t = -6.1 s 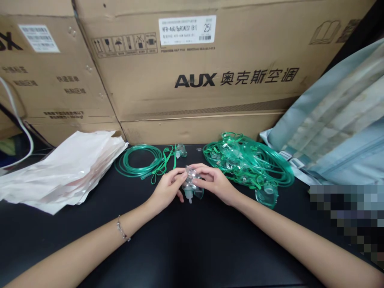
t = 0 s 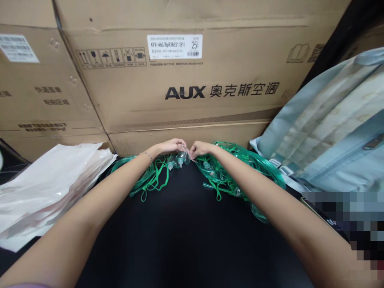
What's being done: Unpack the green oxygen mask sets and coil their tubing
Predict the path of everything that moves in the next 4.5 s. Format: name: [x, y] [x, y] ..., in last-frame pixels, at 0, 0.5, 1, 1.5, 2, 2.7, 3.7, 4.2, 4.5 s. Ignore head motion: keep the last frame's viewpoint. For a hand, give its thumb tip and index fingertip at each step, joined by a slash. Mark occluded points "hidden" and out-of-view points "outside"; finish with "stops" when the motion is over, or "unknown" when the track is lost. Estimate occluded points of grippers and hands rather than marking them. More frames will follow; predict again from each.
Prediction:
left hand: [186, 151]/[187, 150] [182, 154]/[185, 155] [181, 149]/[184, 153] [182, 152]/[183, 154] [180, 150]/[184, 150] [175, 169]/[176, 155] [179, 165]/[181, 150] [191, 155]/[189, 157] [191, 153]/[189, 157]
right hand: [192, 159]/[190, 159] [194, 157]/[189, 156] [191, 154]/[193, 152] [193, 160]/[193, 155] [189, 157]/[190, 152] [180, 154]/[182, 148] [187, 152]/[189, 151] [191, 155]/[194, 153] [191, 154]/[194, 152]

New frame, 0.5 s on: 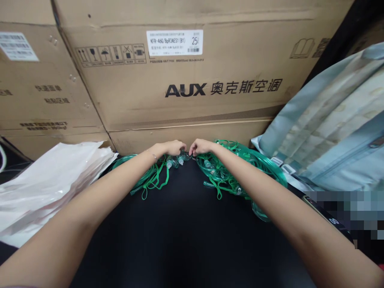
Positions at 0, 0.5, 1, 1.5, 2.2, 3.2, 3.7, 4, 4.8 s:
left hand: [183, 152]/[186, 153] [181, 147]/[184, 151] [182, 151]/[184, 152] [181, 149]/[185, 149] [176, 168]/[177, 154] [180, 163]/[181, 149] [191, 154]/[190, 156] [191, 152]/[189, 155] [164, 156]/[167, 156]
right hand: [195, 155]/[190, 154] [192, 152]/[193, 151] [193, 158]/[193, 154] [189, 156]/[191, 151] [181, 153]/[183, 147] [187, 150]/[190, 149] [192, 154]/[195, 151] [192, 153]/[195, 150] [188, 154]/[190, 149]

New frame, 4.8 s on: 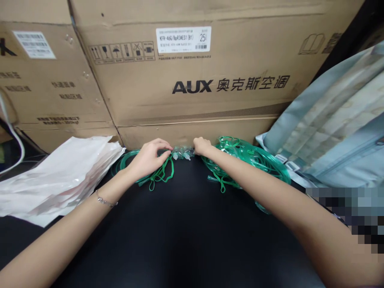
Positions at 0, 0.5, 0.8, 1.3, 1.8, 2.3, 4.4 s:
oxygen mask with green strap: hidden hidden hidden [241, 146] [200, 164] [184, 236] hidden
left hand: [171, 150]/[173, 151] [171, 151]/[175, 151] [172, 153]/[175, 154] [188, 163]/[191, 163] [214, 161]/[202, 149] [191, 215]/[190, 209] [156, 231]/[165, 231]
right hand: [193, 149]/[195, 145] [194, 149]/[197, 148] [204, 136]/[204, 134] [246, 139]/[240, 134] [215, 171]/[208, 150] [210, 238]/[206, 238] [279, 138]/[278, 140]

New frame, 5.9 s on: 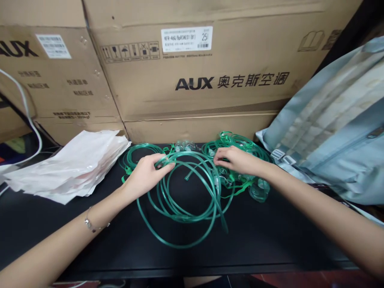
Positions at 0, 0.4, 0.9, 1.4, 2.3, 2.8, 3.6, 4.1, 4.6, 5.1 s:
green oxygen tubing: [183, 194] [184, 193] [181, 200] [184, 201] [188, 206] [211, 189] [211, 185] [213, 185] [216, 186] [218, 186]
left hand: [174, 165]/[169, 170] [179, 162]/[174, 171] [182, 172]/[176, 174] [184, 174]/[182, 173] [191, 173]/[188, 178] [185, 168]/[177, 176] [186, 164]/[184, 167] [183, 167]/[179, 170] [195, 175]/[187, 154] [203, 162]/[203, 166]
right hand: [214, 163]/[215, 167] [222, 189]/[212, 185] [264, 145]/[260, 138] [226, 164]/[219, 166] [195, 214]/[191, 195] [310, 132]/[317, 130] [233, 165]/[229, 165] [232, 151]/[231, 152] [220, 153]/[218, 149] [224, 148]/[220, 140]

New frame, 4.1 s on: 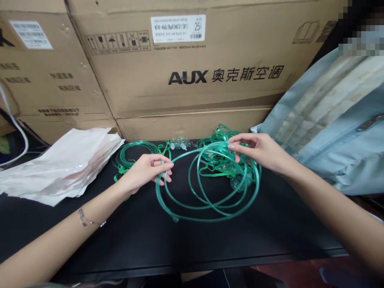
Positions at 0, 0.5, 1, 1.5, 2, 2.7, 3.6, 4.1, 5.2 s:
green oxygen tubing: [207, 182] [211, 182] [213, 182] [186, 172] [153, 175] [167, 175] [214, 191] [205, 201] [197, 208]
green oxygen tubing: hidden hidden hidden [254, 171] [248, 173] [258, 168] [261, 176] [266, 181] [261, 164]
left hand: [176, 163]/[173, 167] [189, 172]/[182, 151] [196, 158]/[197, 162] [140, 148]/[148, 152] [107, 149]/[119, 151] [145, 152]/[134, 164] [188, 166]/[173, 152] [206, 135]/[197, 138] [192, 137]/[187, 148]
right hand: [226, 147]/[225, 147] [214, 149]/[212, 145] [217, 143]/[214, 136] [253, 137]/[252, 131] [252, 150]/[244, 143] [261, 135]/[262, 140] [232, 139]/[233, 142] [228, 144]/[226, 144] [252, 128]/[249, 127]

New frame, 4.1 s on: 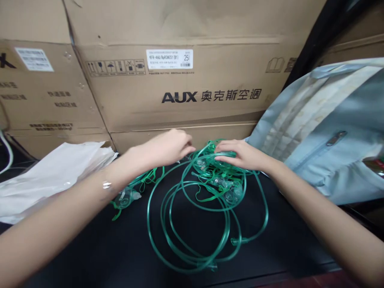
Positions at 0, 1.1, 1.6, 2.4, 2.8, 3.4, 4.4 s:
green oxygen tubing: [192, 218] [185, 226] [195, 233] [195, 233] [195, 233] [195, 233] [190, 235]
oxygen mask with green strap: hidden hidden [202, 165] [197, 118] [168, 170] stops
green oxygen tubing: [247, 196] [246, 178] [252, 178] [253, 185] [250, 195] [246, 190] hidden
left hand: [195, 151]/[187, 153] [183, 152]/[179, 163] [198, 158]/[202, 158] [201, 128]/[195, 112] [174, 171]/[162, 164] [179, 166]/[177, 164] [164, 195]/[165, 191]
right hand: [216, 159]/[215, 158] [237, 143]/[236, 142] [230, 144]/[238, 151] [242, 150]/[243, 140] [203, 167]/[191, 159] [206, 145]/[200, 145] unknown

